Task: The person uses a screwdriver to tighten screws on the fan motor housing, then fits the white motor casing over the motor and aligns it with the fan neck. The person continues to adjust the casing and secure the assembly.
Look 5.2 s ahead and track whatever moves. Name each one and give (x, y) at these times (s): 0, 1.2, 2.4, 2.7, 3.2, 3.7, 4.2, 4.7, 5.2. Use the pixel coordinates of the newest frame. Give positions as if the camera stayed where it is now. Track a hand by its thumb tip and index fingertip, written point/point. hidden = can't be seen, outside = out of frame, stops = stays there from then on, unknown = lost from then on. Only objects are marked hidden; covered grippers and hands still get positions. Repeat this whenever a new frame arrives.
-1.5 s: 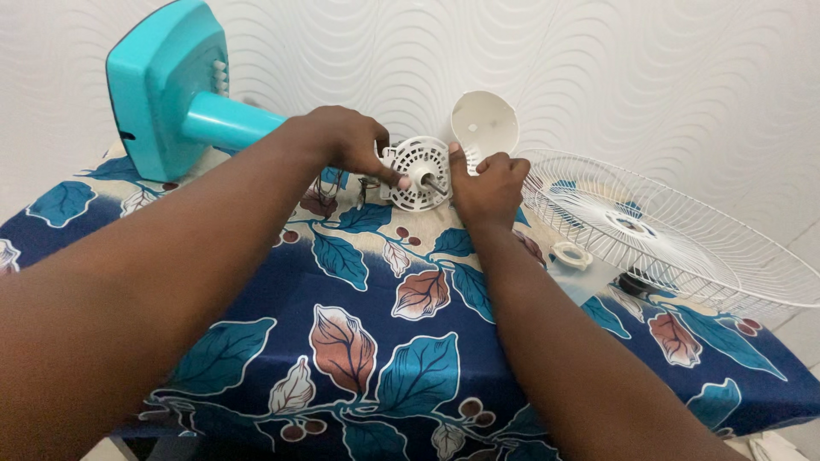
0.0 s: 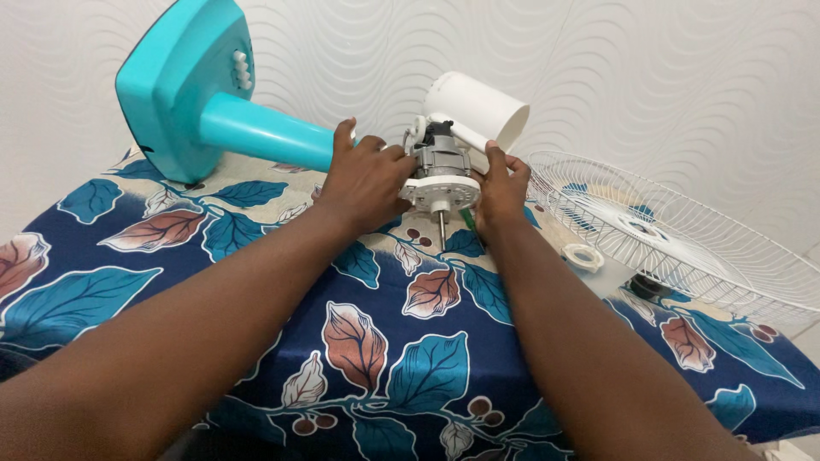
white motor casing: (478, 113) (450, 93) (466, 93) (483, 90) (480, 103) (484, 113) (484, 116) (490, 121) (480, 121)
right hand: (491, 143)/(500, 154) (474, 124)/(451, 137) (474, 130)/(458, 147) (475, 149)/(510, 134) (472, 151)/(534, 134) (482, 143)/(523, 134) (486, 156)/(518, 139) (494, 160)/(523, 119) (477, 168)/(515, 124)

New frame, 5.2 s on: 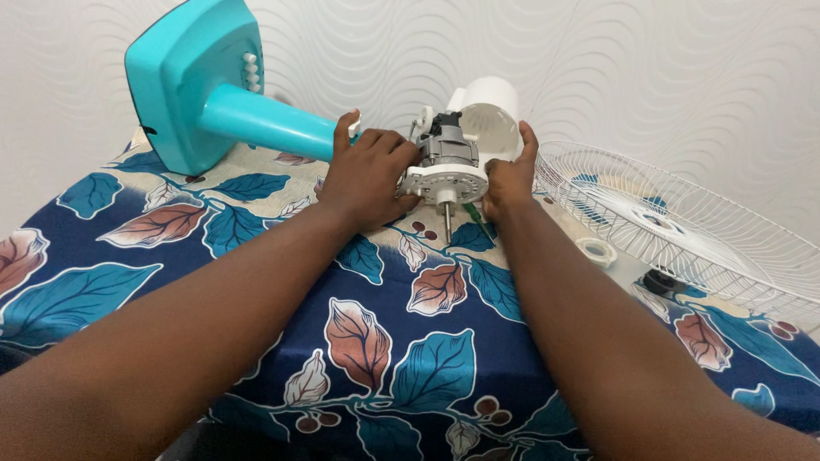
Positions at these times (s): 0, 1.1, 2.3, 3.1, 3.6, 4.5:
teal fan stand with motor: (282, 128) (281, 127) (282, 126) (274, 111) (272, 95) (275, 55)
white motor casing: (488, 117) (477, 112) (466, 94) (451, 92) (452, 96) (429, 146)
left hand: (413, 202)/(414, 159) (412, 201)/(413, 161) (411, 201)/(413, 161) (415, 172)/(410, 125) (417, 155)/(393, 106) (414, 39)/(388, 54)
right hand: (485, 165)/(524, 120) (505, 122)/(515, 112) (485, 119)/(495, 113) (478, 115)/(477, 97) (477, 109)/(432, 119) (483, 119)/(445, 178)

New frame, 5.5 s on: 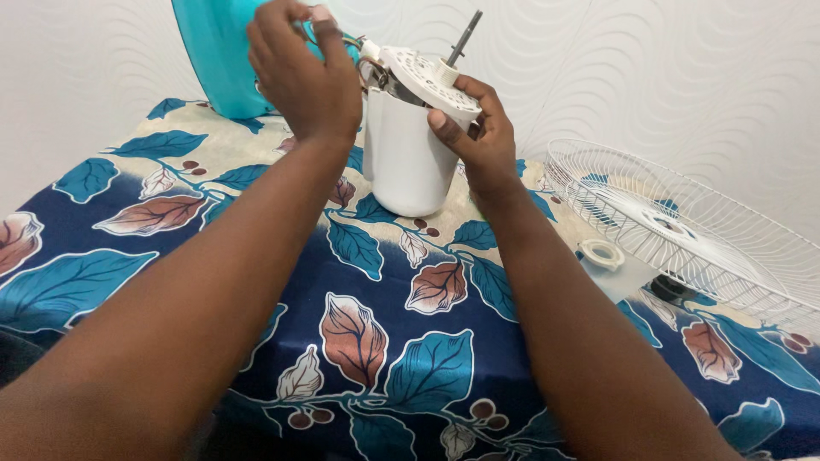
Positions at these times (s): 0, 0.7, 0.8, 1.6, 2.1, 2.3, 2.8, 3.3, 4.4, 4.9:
teal fan stand with motor: (243, 45) (281, 15) (283, 11) outside (292, 4) (282, 6) (288, 9) (279, 24) (294, 36) (298, 32)
left hand: (325, 17)/(301, 18) (326, 1)/(324, 35) (329, 4)/(297, 33) outside/(294, 16) (320, 5)/(329, 31) (309, 6)/(319, 38) (310, 8)/(342, 32) (316, 18)/(337, 31) (353, 32)/(390, 49) (367, 37)/(409, 59)
right hand: (435, 116)/(454, 82) (452, 106)/(459, 91) (448, 110)/(457, 93) (444, 110)/(458, 96) (457, 108)/(467, 94) (454, 110)/(464, 92) (448, 112)/(471, 93) (465, 102)/(478, 91) (447, 101)/(477, 72) (443, 98)/(482, 59)

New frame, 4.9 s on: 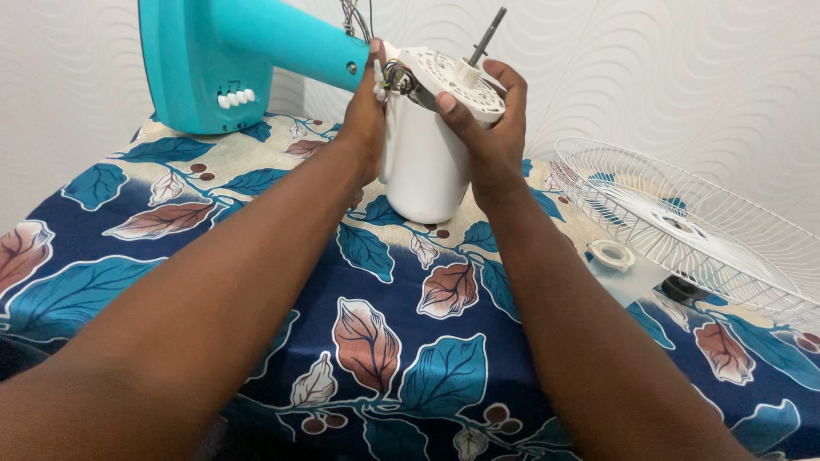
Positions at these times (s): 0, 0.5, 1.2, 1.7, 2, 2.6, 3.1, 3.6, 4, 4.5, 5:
teal fan stand with motor: (302, 44) (293, 47) (297, 48) (301, 48) (298, 46) (290, 44) (282, 43) (292, 43) stops
left hand: (370, 47)/(411, 67) (360, 55)/(412, 70) (357, 83)/(391, 92) (379, 122)/(374, 104) (340, 73)/(361, 79) (344, 59)/(348, 68) (344, 56)/(336, 61) (348, 59)/(353, 66) (359, 60)/(362, 68) (364, 64)/(366, 63) (362, 62)/(370, 60)
right hand: (445, 107)/(483, 67) (441, 111)/(461, 89) (444, 109)/(463, 91) (446, 107)/(466, 90) (445, 107)/(466, 88) (436, 114)/(476, 87) (437, 115)/(475, 88) (445, 112)/(481, 87) (444, 112)/(485, 81) (445, 112)/(498, 69) (443, 113)/(495, 73)

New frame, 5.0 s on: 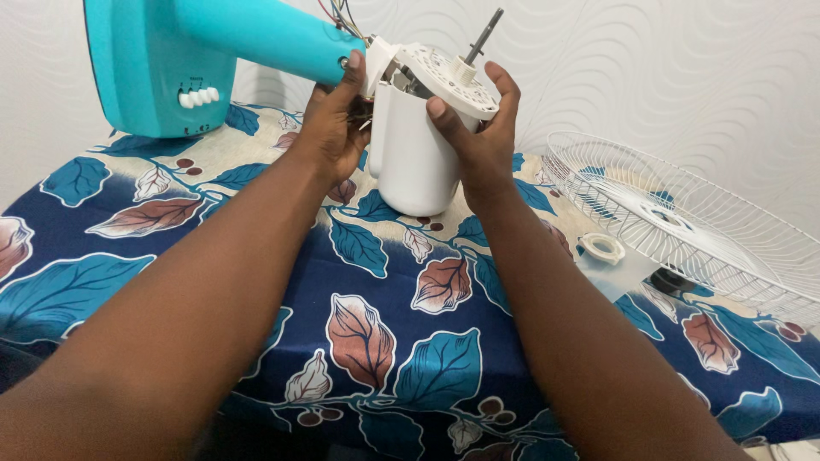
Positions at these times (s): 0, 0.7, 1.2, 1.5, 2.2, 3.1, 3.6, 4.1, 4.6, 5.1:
left hand: (354, 58)/(363, 57) (376, 74)/(395, 86) (395, 83)/(408, 90) (395, 84)/(414, 95) (412, 96)/(411, 95) (378, 71)/(396, 116) (397, 86)/(407, 96) (401, 81)/(395, 95) (402, 72)/(408, 86) (392, 82)/(404, 95)
right hand: (437, 111)/(488, 70) (437, 103)/(476, 76) (434, 103)/(474, 79) (433, 103)/(474, 79) (440, 89)/(478, 73) (439, 91)/(479, 78) (445, 90)/(480, 80) (444, 99)/(479, 80) (446, 102)/(478, 80) (456, 103)/(486, 71)

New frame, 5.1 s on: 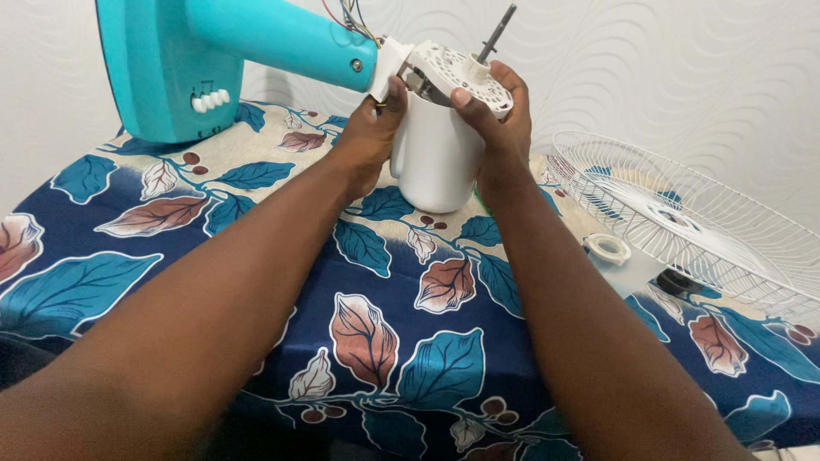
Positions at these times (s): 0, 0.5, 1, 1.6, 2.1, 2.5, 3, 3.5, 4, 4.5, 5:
left hand: (397, 81)/(409, 94) (412, 95)/(413, 103) (416, 99)/(413, 109) (415, 95)/(422, 103) (415, 85)/(418, 118) (416, 77)/(419, 111) (406, 81)/(436, 107) (417, 97)/(423, 106) (417, 104)/(417, 107) (364, 71)/(385, 74) (320, 38)/(343, 63)
right hand: (462, 102)/(492, 69) (469, 97)/(492, 74) (470, 98)/(488, 77) (459, 62)/(457, 65) (459, 69)/(452, 75) (461, 65)/(454, 80) (461, 63)/(460, 71) (458, 57)/(455, 65) (463, 62)/(456, 69) (506, 68)/(479, 79) (497, 98)/(484, 92)

